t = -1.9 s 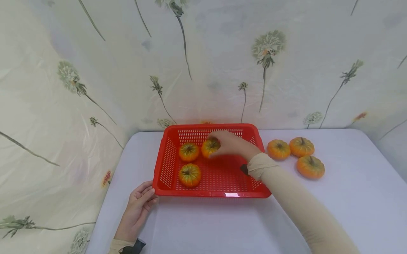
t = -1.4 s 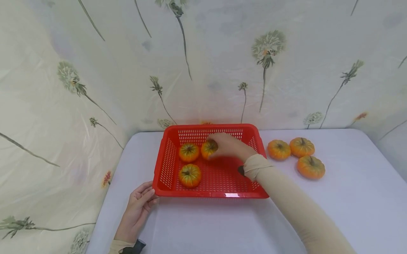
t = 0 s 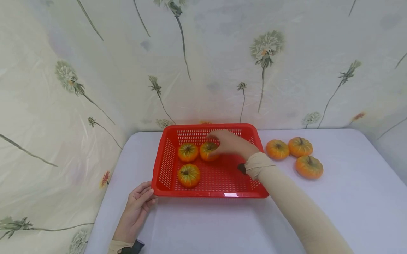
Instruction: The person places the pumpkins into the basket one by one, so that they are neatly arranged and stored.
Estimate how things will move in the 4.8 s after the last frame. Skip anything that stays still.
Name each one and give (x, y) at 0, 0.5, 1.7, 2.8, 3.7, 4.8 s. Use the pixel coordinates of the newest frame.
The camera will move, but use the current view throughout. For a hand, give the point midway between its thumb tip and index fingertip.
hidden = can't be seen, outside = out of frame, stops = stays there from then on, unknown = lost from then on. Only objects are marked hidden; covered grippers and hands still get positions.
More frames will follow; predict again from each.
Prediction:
right hand: (215, 145) (218, 141) (258, 135) (303, 153) (310, 162) (307, 160)

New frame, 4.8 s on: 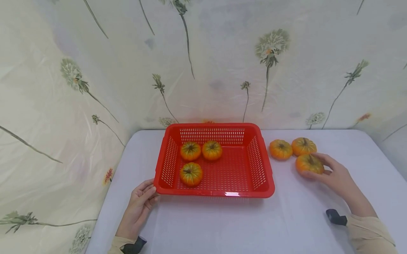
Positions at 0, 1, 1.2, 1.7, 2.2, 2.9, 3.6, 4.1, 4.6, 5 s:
small orange pumpkin: (310, 165) (295, 152) (289, 149) (276, 147) (263, 146) (245, 149) (230, 154) (221, 159) (215, 166) (213, 170)
right hand: (311, 161) (296, 149) (291, 147) (278, 146) (265, 146) (247, 150) (233, 155) (224, 160) (219, 164) (217, 169)

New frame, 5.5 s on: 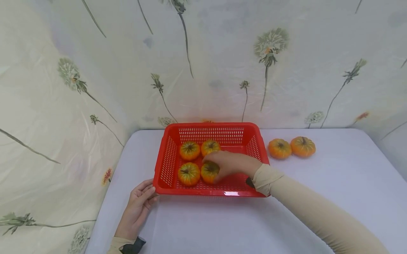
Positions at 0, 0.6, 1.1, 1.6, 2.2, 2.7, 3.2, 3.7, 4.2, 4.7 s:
right hand: (215, 171) (215, 171) (214, 168) (219, 158) (238, 147) (257, 141) (273, 139) (281, 142) (282, 146) (282, 148)

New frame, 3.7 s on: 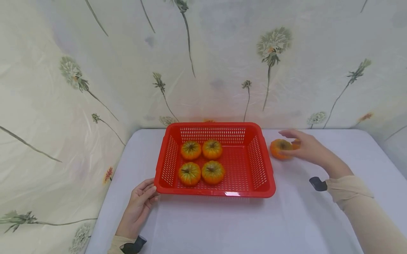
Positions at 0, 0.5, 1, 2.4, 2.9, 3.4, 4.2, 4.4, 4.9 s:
small orange pumpkin: (281, 150) (281, 149) (280, 151) (280, 152) (280, 145) (280, 141) (269, 133) (263, 132) (251, 133)
right hand: (283, 142) (284, 147) (284, 149) (282, 150) (283, 144) (281, 139) (271, 132) (266, 132) (254, 133)

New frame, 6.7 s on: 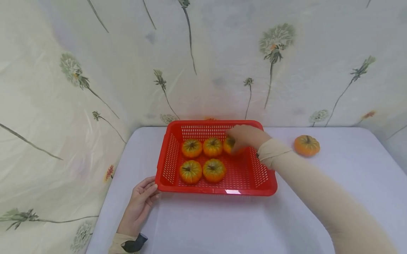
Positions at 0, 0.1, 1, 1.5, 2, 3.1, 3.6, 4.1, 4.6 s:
right hand: (234, 145) (234, 146) (234, 146) (236, 142) (243, 132) (291, 124) (308, 135) (307, 141) (307, 142)

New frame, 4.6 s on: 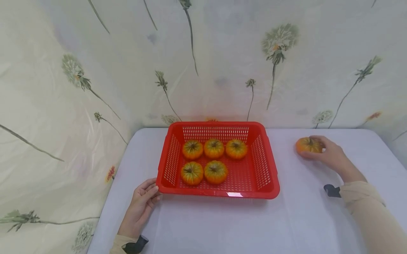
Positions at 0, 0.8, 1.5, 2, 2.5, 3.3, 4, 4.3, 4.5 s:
small orange pumpkin: (309, 147) (301, 142) (286, 141) (276, 142) (262, 145) (246, 155) (236, 163) (237, 167) (238, 168)
right hand: (311, 144) (302, 139) (288, 139) (279, 141) (265, 146) (248, 155) (239, 164) stops

